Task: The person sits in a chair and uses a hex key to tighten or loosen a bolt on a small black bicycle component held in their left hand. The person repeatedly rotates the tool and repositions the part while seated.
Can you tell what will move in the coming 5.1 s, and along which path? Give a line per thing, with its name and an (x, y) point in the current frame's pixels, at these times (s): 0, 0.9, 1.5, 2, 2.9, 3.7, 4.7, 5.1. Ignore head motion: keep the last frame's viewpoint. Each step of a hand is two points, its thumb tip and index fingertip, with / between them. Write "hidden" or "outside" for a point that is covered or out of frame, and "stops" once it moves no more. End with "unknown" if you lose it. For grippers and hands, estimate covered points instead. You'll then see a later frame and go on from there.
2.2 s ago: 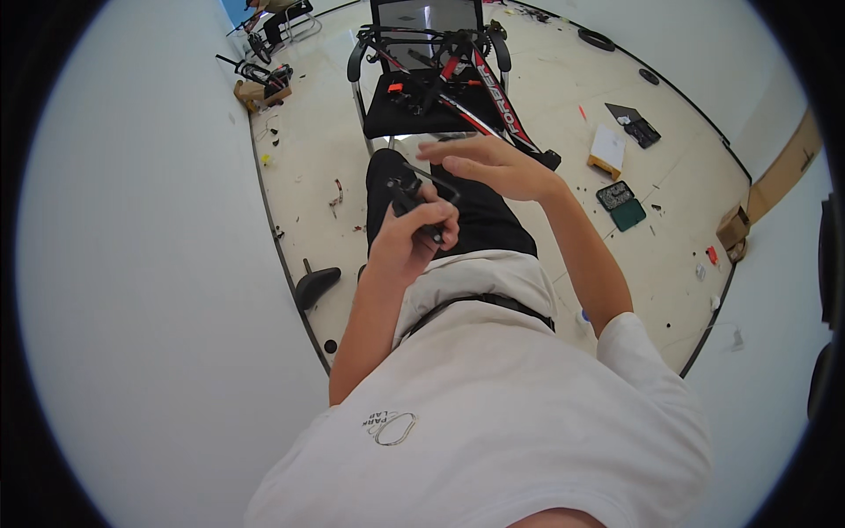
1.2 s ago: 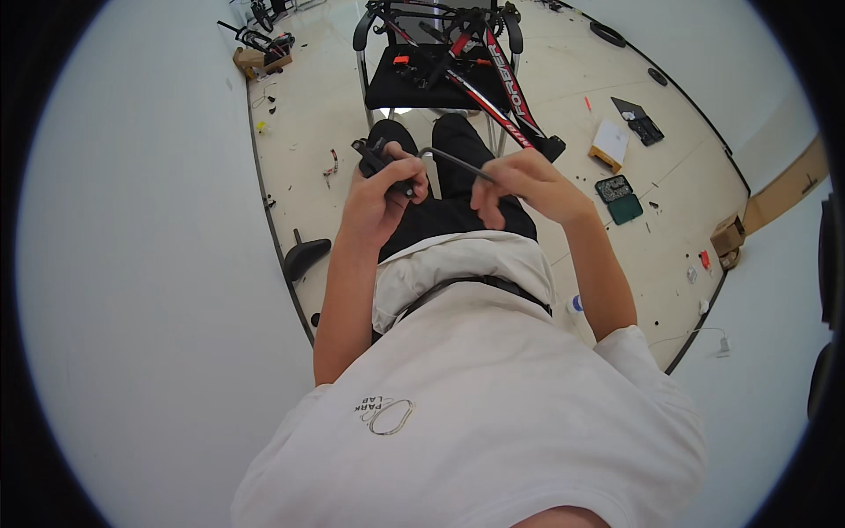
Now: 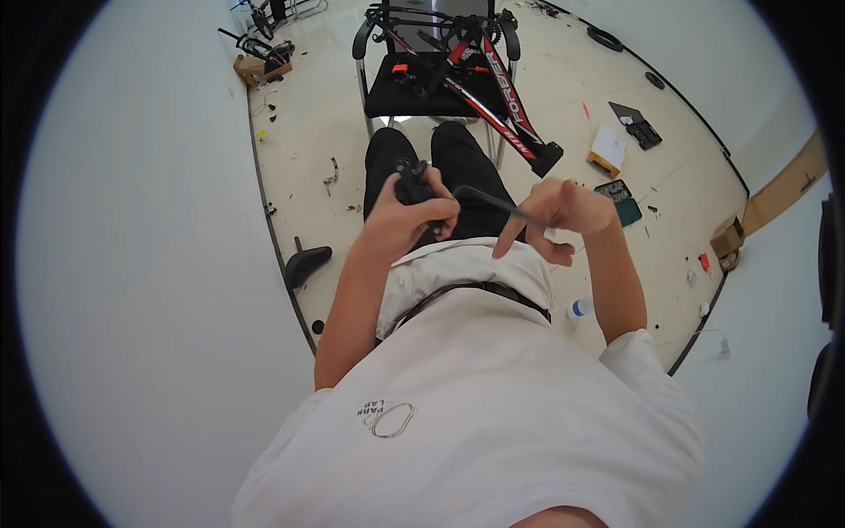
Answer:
small black bicycle component: (416, 193) (405, 180) (408, 188) (415, 180) (425, 188) (438, 199) (390, 177) (410, 181)
L-shaped hex key: (500, 205) (437, 163) (481, 218) (470, 193) (503, 230) (472, 161) (467, 190) (480, 207)
left hand: (454, 208)/(443, 205) (414, 180)/(416, 181) (444, 193)/(434, 194) (446, 174)/(436, 186) (462, 202)/(443, 199) (473, 225)/(452, 207) (420, 180)/(405, 176) (445, 192)/(432, 186)
right hand: (545, 182)/(495, 249) (454, 176)/(431, 154) (449, 184)/(446, 190) (455, 177)/(453, 187) (461, 190)/(460, 200) (469, 176)/(482, 189) (470, 200)/(457, 196) (487, 227)/(485, 215)

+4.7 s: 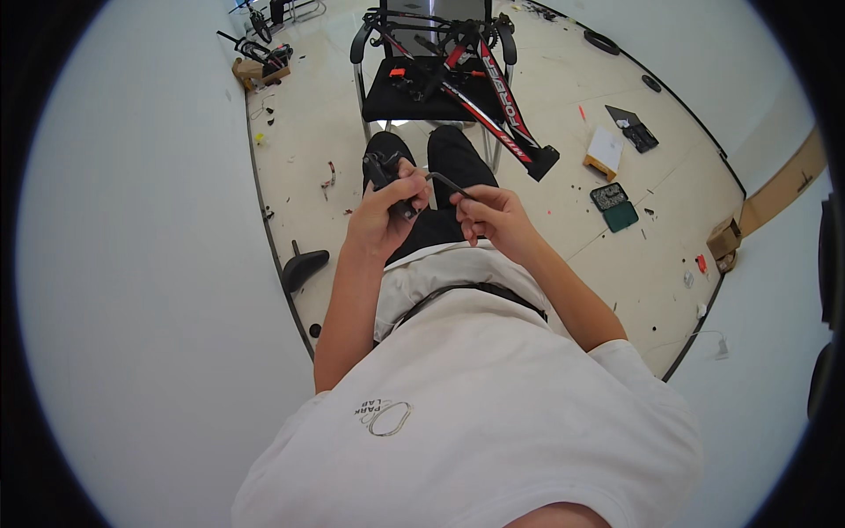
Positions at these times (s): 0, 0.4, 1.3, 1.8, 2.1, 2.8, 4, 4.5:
small black bicycle component: (387, 180) (407, 184) (403, 180) (405, 180) (407, 183) (410, 181) (427, 185) (432, 189)
L-shaped hex key: (463, 193) (477, 210) (467, 189) (470, 191) (476, 196) (479, 190) (461, 177) (464, 187)
left hand: (417, 183)/(402, 179) (442, 195)/(429, 188) (412, 166)/(410, 173) (384, 147)/(411, 174) (382, 145)/(412, 178) (424, 163)/(430, 171) (408, 154)/(434, 176) (397, 166)/(442, 176)
right hand: (467, 203)/(454, 198) (484, 230)/(481, 217) (466, 184)/(481, 202) (470, 187)/(485, 218) (478, 195)/(488, 222) (473, 199)/(486, 216) (461, 191)/(462, 183) (465, 197)/(469, 189)

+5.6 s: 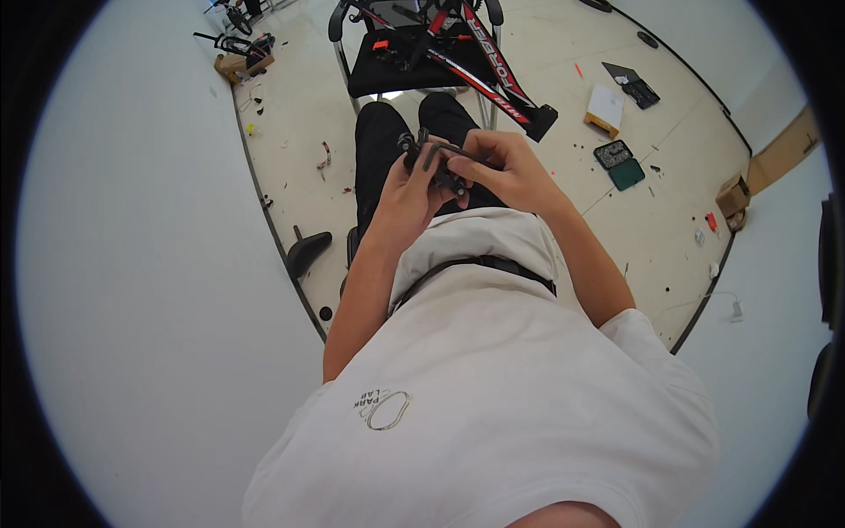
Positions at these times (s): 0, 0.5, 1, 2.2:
small black bicycle component: (433, 166) (425, 160) (422, 158) (411, 157)
L-shaped hex key: (467, 156) (458, 155) (452, 149) (486, 144)
left hand: (430, 143)/(454, 152) (452, 185)/(443, 147) (462, 176)/(449, 155) (440, 162)/(434, 153)
right hand: (453, 165)/(470, 172) (454, 163)/(466, 172) (450, 158)/(457, 183) (477, 153)/(487, 161)

